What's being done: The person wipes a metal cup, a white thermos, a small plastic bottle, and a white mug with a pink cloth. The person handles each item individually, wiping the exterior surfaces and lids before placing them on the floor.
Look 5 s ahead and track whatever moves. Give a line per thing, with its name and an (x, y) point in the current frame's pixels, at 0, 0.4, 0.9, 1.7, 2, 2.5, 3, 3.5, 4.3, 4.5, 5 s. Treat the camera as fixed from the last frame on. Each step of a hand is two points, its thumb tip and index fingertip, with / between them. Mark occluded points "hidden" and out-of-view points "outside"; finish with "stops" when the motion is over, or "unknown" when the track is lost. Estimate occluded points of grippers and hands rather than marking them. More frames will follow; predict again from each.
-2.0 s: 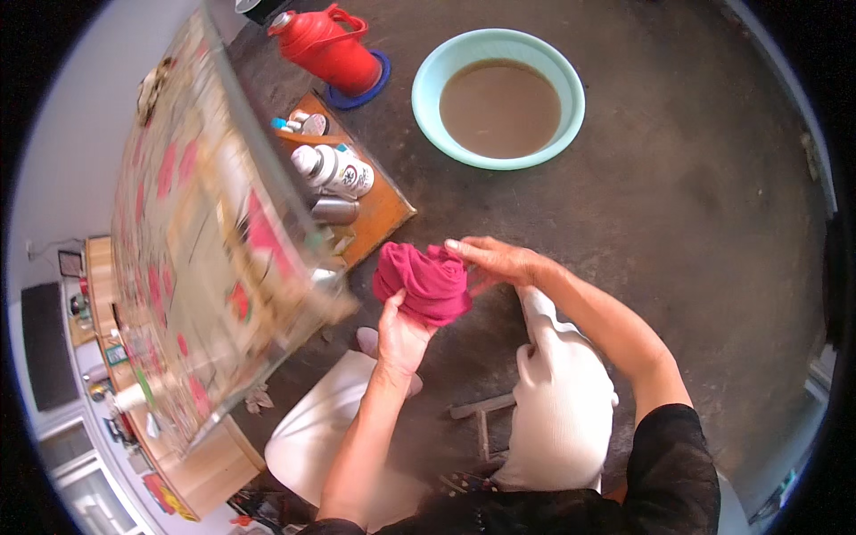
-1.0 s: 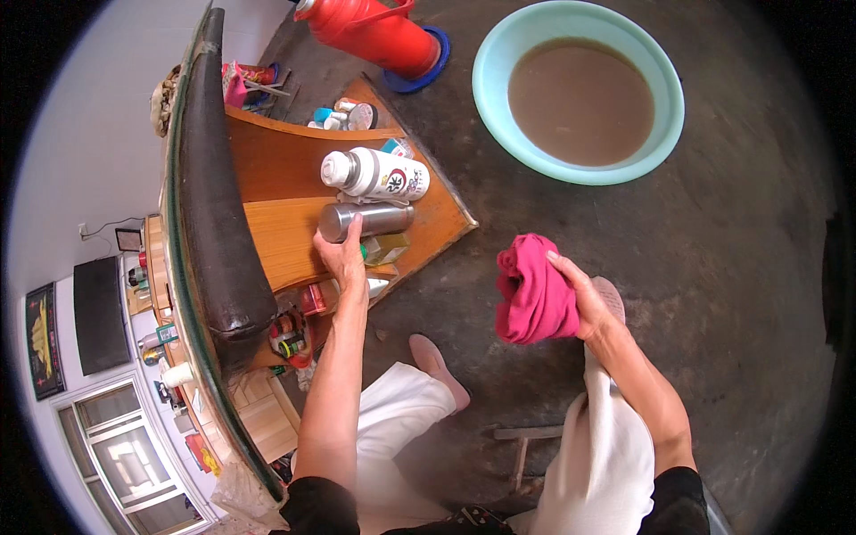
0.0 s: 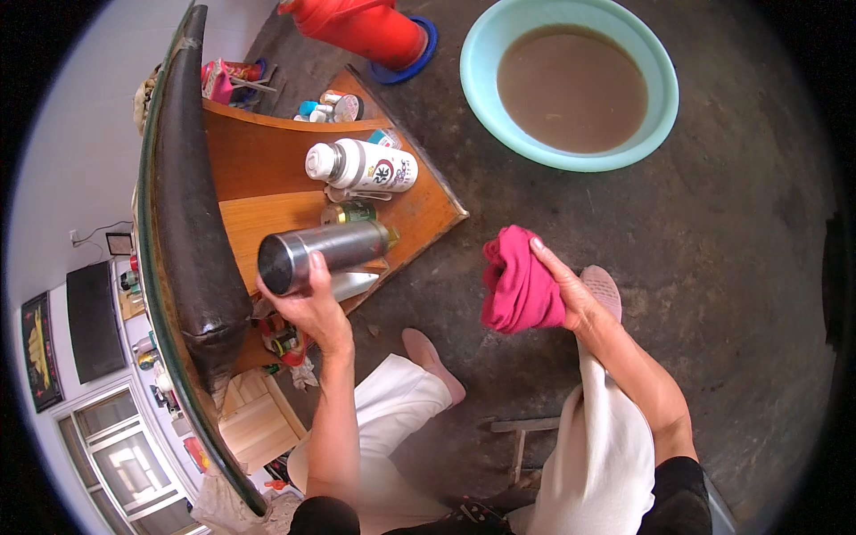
pink cloth: (520, 281) (534, 259) (486, 288) (578, 272) (586, 279) (609, 271) (587, 255) (603, 280) (578, 266) (591, 283) (595, 296)
metal cup with lid: (322, 250) (428, 276) (465, 277) (519, 279) (537, 268) (564, 256) (563, 259) (562, 261) (551, 259) stops
left hand: (313, 253)/(278, 250) (461, 289)/(409, 250) (501, 309)/(483, 265) (535, 297)/(510, 247) (553, 288)/(530, 237) (580, 278)/(558, 228) (582, 271)/(566, 235) (583, 279)/(559, 234) (570, 274)/(548, 234) stops
right hand: (536, 238)/(506, 251) (559, 233)/(534, 227) (485, 319)/(498, 248) (591, 246)/(570, 256) (592, 262)/(597, 230) (614, 266)/(617, 232) (583, 273)/(599, 230) (590, 281)/(607, 248) (563, 248)/(583, 243) (572, 264)/(583, 246) (573, 288)/(574, 257)

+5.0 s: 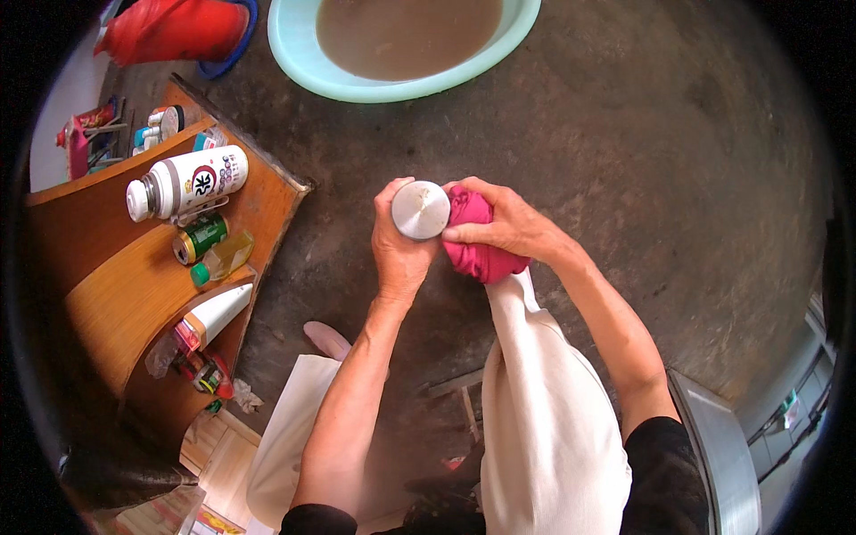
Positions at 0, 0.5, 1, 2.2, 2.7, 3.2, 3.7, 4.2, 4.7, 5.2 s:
pink cloth: (479, 238) (475, 234) (495, 186) (500, 234) (472, 231) (466, 243) (475, 216) (431, 251) (421, 239) (401, 229)
metal cup with lid: (420, 210) (426, 218) (435, 210) (442, 230) (421, 240) (404, 251) (382, 232) (378, 240) (373, 241) (375, 249)
left hand: (446, 223)/(406, 181) (447, 224)/(412, 187) (455, 221)/(417, 179) (453, 245)/(419, 203) (453, 263)/(419, 205) (435, 276)/(397, 214) (406, 254)/(358, 195) (416, 263)/(372, 204) (410, 264)/(370, 208) (415, 270)/(374, 203)
right hand: (446, 237)/(442, 199) (446, 234)/(449, 190) (474, 160)/(497, 148) (492, 200)/(491, 190) (447, 233)/(454, 190) (435, 245)/(429, 203) (462, 176)/(458, 165) (397, 270)/(397, 198) (393, 251)/(402, 190) (382, 236)/(391, 189)

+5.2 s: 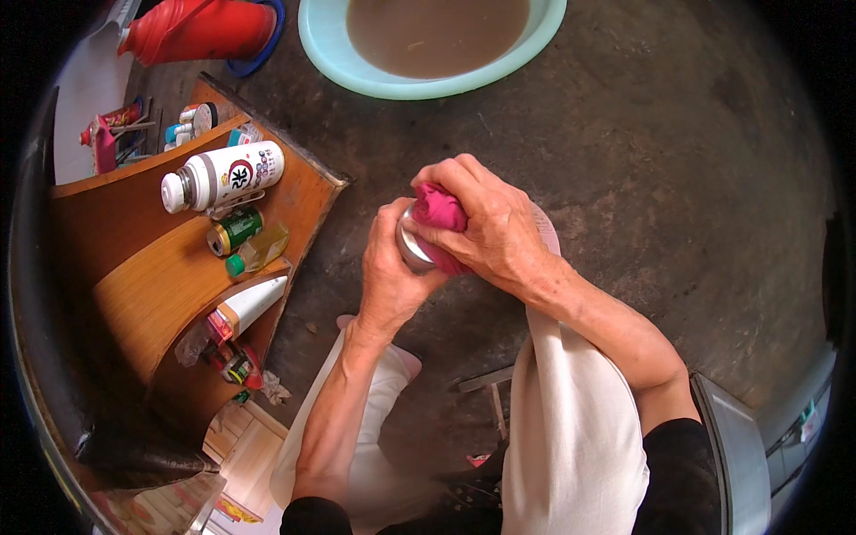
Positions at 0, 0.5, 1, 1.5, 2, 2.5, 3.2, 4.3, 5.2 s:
pink cloth: (440, 222) (495, 200) (461, 216) (464, 235) (470, 238) (491, 214) (464, 233) (465, 239) (471, 213)
metal cup with lid: (413, 242) (403, 227) (401, 234) (392, 234) (396, 236) (398, 228) (403, 231) (406, 234) (425, 244)
left hand: (452, 264)/(413, 197) (428, 248)/(384, 191) (432, 249)/(395, 194) (420, 247)/(407, 193) (429, 251)/(416, 200) (418, 247)/(377, 192) (424, 247)/(386, 196) (431, 252)/(394, 199) (442, 265)/(413, 204)
right hand: (422, 229)/(430, 183) (486, 172)/(493, 141) (443, 226)/(437, 165) (438, 223)/(429, 191) (439, 227)/(438, 194) (469, 201)/(473, 172) (445, 236)/(441, 187) (449, 252)/(442, 199) (447, 225)/(451, 175)

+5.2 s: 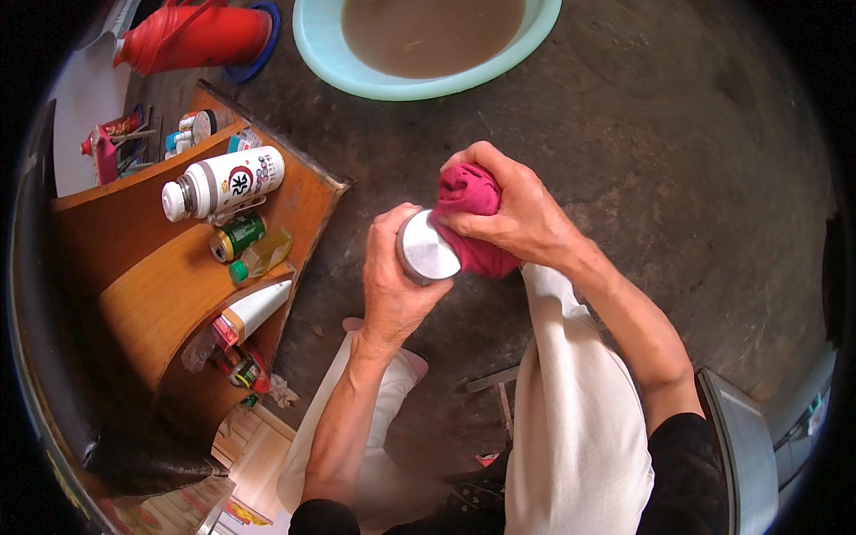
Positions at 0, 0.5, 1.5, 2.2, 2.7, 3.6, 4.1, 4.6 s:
pink cloth: (472, 214) (472, 224) (455, 216) (450, 230) (501, 204) (462, 237) (462, 237) (459, 244)
metal cup with lid: (427, 246) (426, 247) (429, 252) (415, 242) (410, 236) stops
left hand: (445, 266)/(413, 206) (449, 268)/(414, 205) (451, 271)/(420, 208) (451, 269)/(416, 204) (439, 253)/(393, 200) (433, 254)/(390, 204) (433, 258)/(393, 205) (443, 254)/(397, 204)
right hand: (448, 227)/(451, 176) (447, 234)/(449, 180) (444, 231)/(449, 175) (443, 248)/(445, 192) (472, 198)/(489, 157) (442, 250)/(450, 199) (447, 247)/(444, 200) (440, 260)/(445, 205)

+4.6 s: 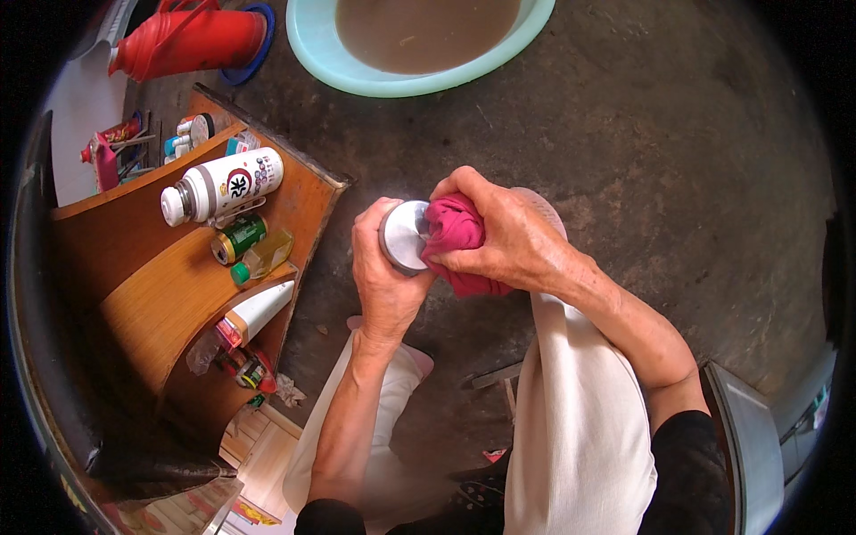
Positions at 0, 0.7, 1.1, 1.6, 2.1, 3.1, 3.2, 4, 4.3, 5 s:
pink cloth: (459, 241) (461, 237) (474, 244) (473, 245) (475, 245) (447, 216) (449, 215) (458, 224) (456, 228) (462, 199)
metal cup with lid: (407, 237) (412, 239) (413, 246) (403, 244) (405, 236) (417, 248) (417, 247) (422, 250) stops
left hand: (443, 251)/(395, 202) (443, 255)/(403, 205) (433, 255)/(409, 208) (432, 253)/(412, 205) (433, 253)/(385, 199) (439, 265)/(406, 207) (439, 265)/(405, 207) (442, 269)/(409, 209) stops
right hand: (439, 258)/(444, 201) (434, 245)/(448, 200) (439, 235)/(450, 207) (440, 237)/(448, 211) (444, 229)/(444, 204) (431, 238)/(436, 185) (431, 237)/(436, 185) (434, 237)/(443, 191) (436, 244)/(437, 200) (439, 197)/(459, 162)

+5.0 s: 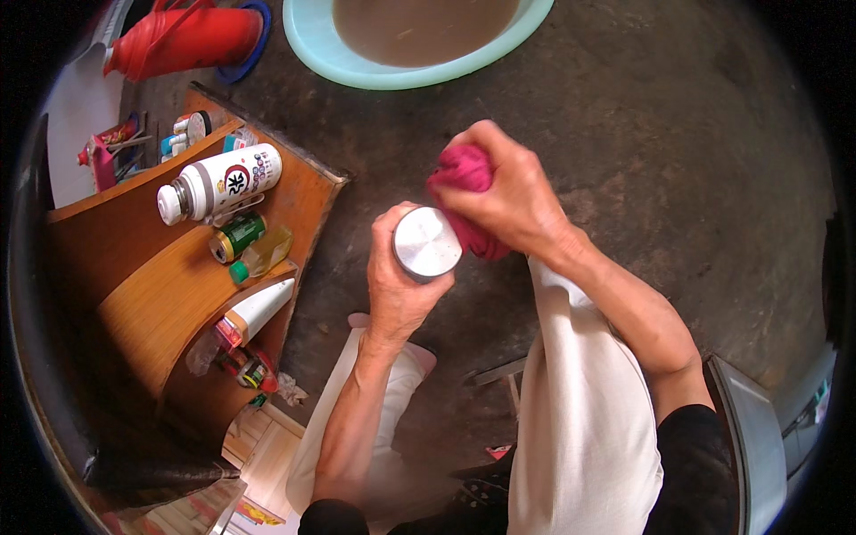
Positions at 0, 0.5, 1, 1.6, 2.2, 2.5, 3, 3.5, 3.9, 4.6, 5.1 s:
pink cloth: (465, 191) (503, 200) (482, 204) (497, 193) (442, 203) (369, 204) (466, 213) (473, 199) (476, 200) stops
metal cup with lid: (427, 243) (399, 238) (381, 233) (374, 228) (363, 231) (328, 234) (350, 240) (361, 184) (368, 186) stops
white printed thermos: (222, 182) (222, 182) (222, 182) (222, 182) (222, 182) (222, 182) (222, 182) (222, 182) (222, 182) (217, 183) (229, 199)
left hand: (449, 263)/(408, 205) (435, 253)/(385, 199) (384, 241)/(355, 204) (327, 227)/(327, 214) (354, 247)/(327, 200) (355, 247)/(326, 208) (359, 248)/(322, 225) (379, 176)/(336, 181) (388, 185)/(337, 188) (218, 177)/(188, 186) (225, 199)/(195, 206)
right hand: (441, 190)/(461, 154) (479, 169)/(493, 156) (465, 157)/(472, 154) (538, 127)/(505, 135) (415, 183)/(422, 166) (363, 207)/(381, 154) (442, 189)/(460, 176) (459, 165)/(472, 161) (462, 166)/(473, 161) (466, 166)/(477, 158) (466, 164)/(478, 156)

